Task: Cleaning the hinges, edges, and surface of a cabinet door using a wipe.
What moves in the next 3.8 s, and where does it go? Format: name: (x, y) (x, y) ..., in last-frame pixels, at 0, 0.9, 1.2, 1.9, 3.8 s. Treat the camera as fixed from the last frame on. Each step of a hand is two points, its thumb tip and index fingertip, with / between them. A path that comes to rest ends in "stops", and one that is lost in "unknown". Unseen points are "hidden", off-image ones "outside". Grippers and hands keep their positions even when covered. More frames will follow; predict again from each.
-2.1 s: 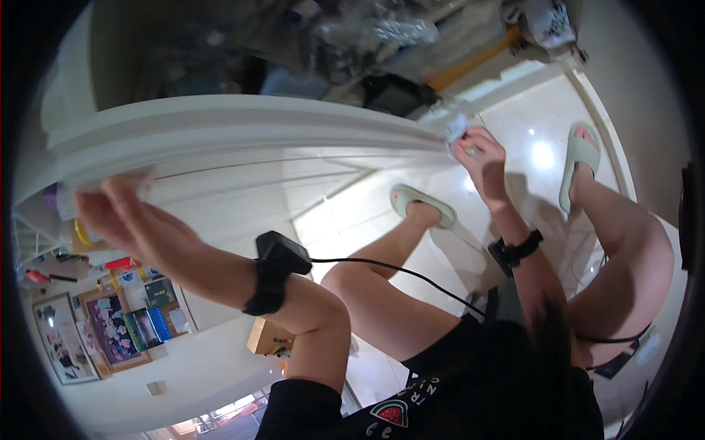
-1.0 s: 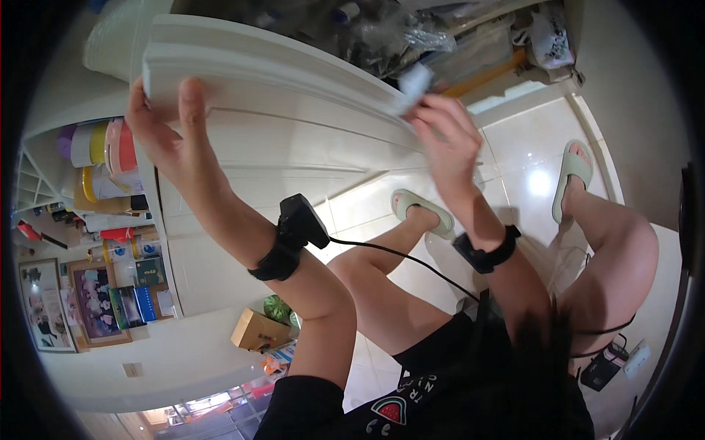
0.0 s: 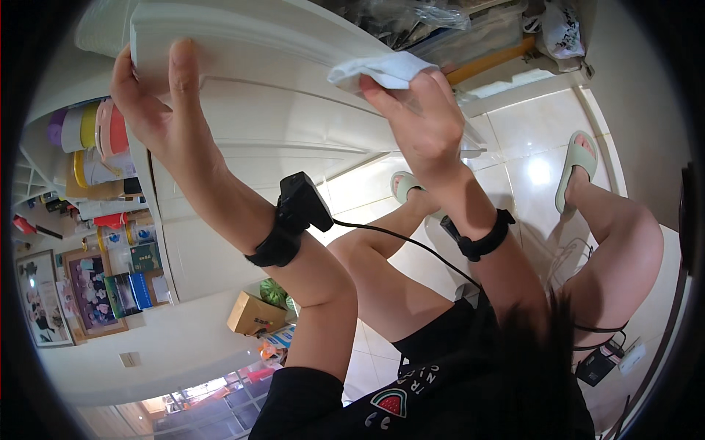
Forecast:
white wipe: (380, 70) (468, 135) (476, 141) (466, 138) (459, 142)
white paneled cabinet door: (281, 93) (329, 106) (340, 106) (338, 109) (331, 112)
left hand: (183, 42)/(140, 45) (179, 48)/(128, 62) (178, 43)/(139, 50) (162, 56)/(157, 55) (131, 88)/(144, 90)
right hand: (383, 96)/(373, 82) (456, 157)/(456, 139) (462, 154)/(464, 138) (462, 141)/(466, 137) (469, 141)/(463, 139)

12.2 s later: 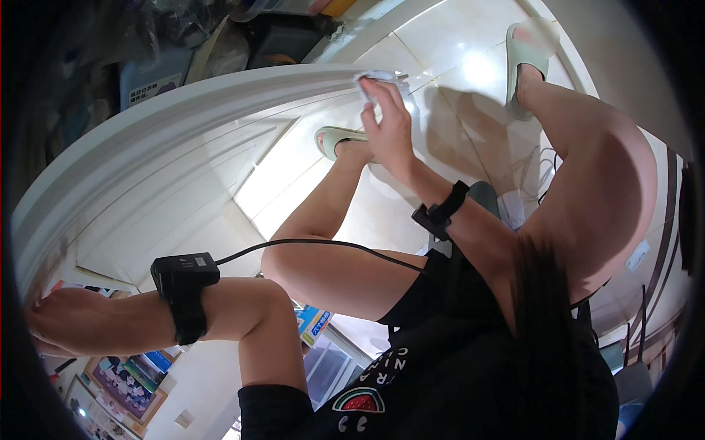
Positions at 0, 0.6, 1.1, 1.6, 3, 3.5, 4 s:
white wipe: (376, 79) (414, 86) (371, 67) (381, 79) (257, 118) (370, 83) (404, 93)
white paneled cabinet door: hidden hidden (184, 150) (172, 140) (172, 138) (186, 144) (196, 148)
right hand: (368, 104)/(365, 81) (416, 85)/(416, 80) (385, 87)/(383, 74) (385, 98)/(377, 88) (274, 157)/(264, 125) (369, 102)/(364, 94) (398, 99)/(400, 91)

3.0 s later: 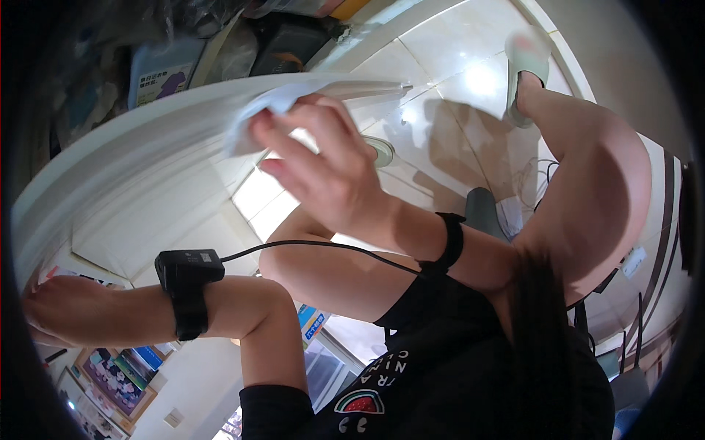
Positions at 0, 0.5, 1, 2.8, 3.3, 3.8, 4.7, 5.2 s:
white wipe: (264, 112) (372, 87) (403, 99) (399, 101) (403, 99) (373, 81) hidden hidden
white paneled cabinet door: (176, 132) (189, 141) (197, 146) hidden hidden (180, 146) (143, 227) (147, 222)
right hand: (279, 152)/(272, 119) (370, 106)/(366, 98) (398, 105)/(399, 98) (408, 91)/(403, 92) (411, 90)/(414, 89) (375, 73)/(378, 67) unknown

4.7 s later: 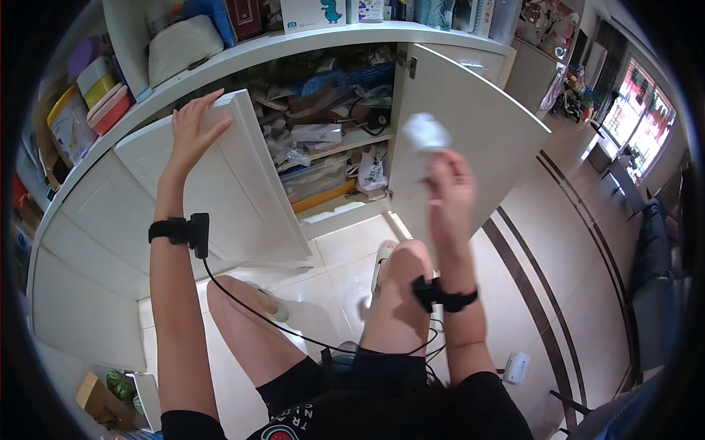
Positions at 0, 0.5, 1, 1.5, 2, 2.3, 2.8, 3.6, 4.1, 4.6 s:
white wipe: (425, 134) (557, 104) (484, 104) (263, 159) (107, 244) (112, 296) (126, 308) (84, 301) (88, 303) (101, 294)
white paneled cabinet door: (226, 187) (224, 189) (192, 236) (130, 283) (119, 292) (110, 273) (106, 283) stops
left hand: (228, 123)/(219, 94) (233, 111)/(227, 89) (189, 160)/(189, 146) (69, 298)/(74, 272) (62, 303)/(67, 275) (59, 301)/(66, 271) (57, 307)/(67, 271) (56, 311)/(66, 272) stops
right hand: (441, 158)/(435, 149) (559, 121)/(559, 113) (493, 128)/(491, 118) (277, 161)/(277, 151) (121, 257)/(118, 248) (128, 322)/(114, 319) (148, 350)/(122, 325) (126, 348)/(94, 319) (129, 346)/(96, 312) (136, 348)/(107, 320)

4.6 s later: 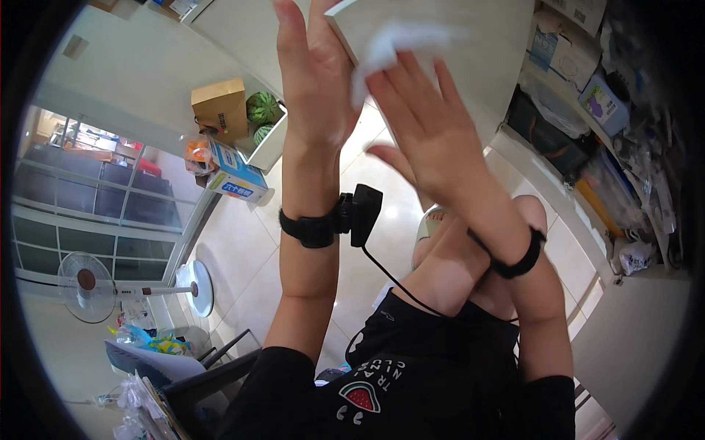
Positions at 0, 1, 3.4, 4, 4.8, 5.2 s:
white wipe: (397, 46) (403, 74) (437, 33) outside outside outside
white paneled cabinet door: (468, 60) (453, 64) (446, 39) (473, 22) (462, 27) (449, 23)
left hand: (255, 3)/outside (244, 9)/outside (305, 3)/outside (300, 6)/outside (294, 15)/outside (298, 13)/outside
right hand: (371, 152)/(370, 84) (377, 168)/(377, 110) (410, 112)/(407, 40) (405, 63)/outside outside outside

